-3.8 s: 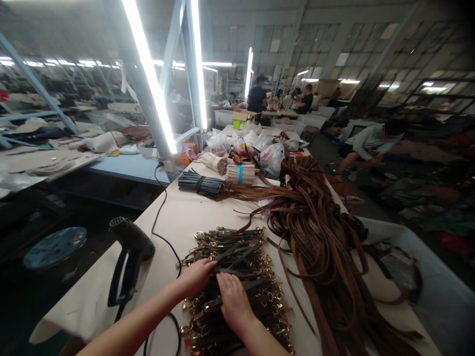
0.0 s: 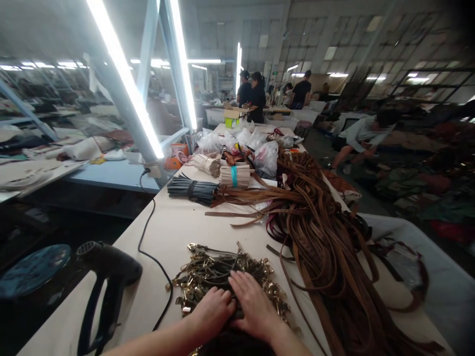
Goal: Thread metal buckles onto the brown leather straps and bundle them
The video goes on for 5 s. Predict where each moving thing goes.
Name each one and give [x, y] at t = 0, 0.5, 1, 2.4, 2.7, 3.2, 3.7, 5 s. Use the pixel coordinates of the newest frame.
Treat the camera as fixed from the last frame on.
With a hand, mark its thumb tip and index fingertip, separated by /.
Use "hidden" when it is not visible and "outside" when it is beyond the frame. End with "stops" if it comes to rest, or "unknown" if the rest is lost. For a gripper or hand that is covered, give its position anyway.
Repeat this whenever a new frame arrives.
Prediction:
pile of dark olive straps with gold clasps: [226, 307] [226, 304] [235, 301] [235, 320] [235, 329] [236, 332] stops
left hand: [229, 315]/[231, 307] [229, 266]/[230, 260] [224, 265]/[226, 269] [230, 317]/[233, 302] [219, 323]/[221, 318] outside outside outside
right hand: [233, 323]/[229, 285] [235, 310]/[238, 279] [263, 260]/[263, 255] [246, 281]/[247, 266] [261, 295]/[259, 277] outside outside outside

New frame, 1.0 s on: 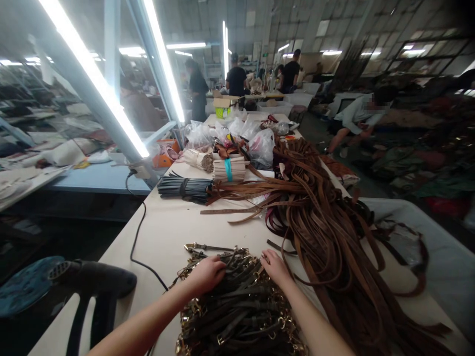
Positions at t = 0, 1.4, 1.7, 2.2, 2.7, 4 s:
pile of dark olive straps with gold clasps: [236, 307] [237, 330] [237, 342] [239, 343] [241, 346] [238, 348]
left hand: [222, 270]/[224, 273] [231, 329]/[234, 311] [219, 337]/[221, 331] outside outside outside
right hand: [264, 258]/[263, 252] [246, 286]/[246, 268] [263, 300]/[260, 280] outside outside outside

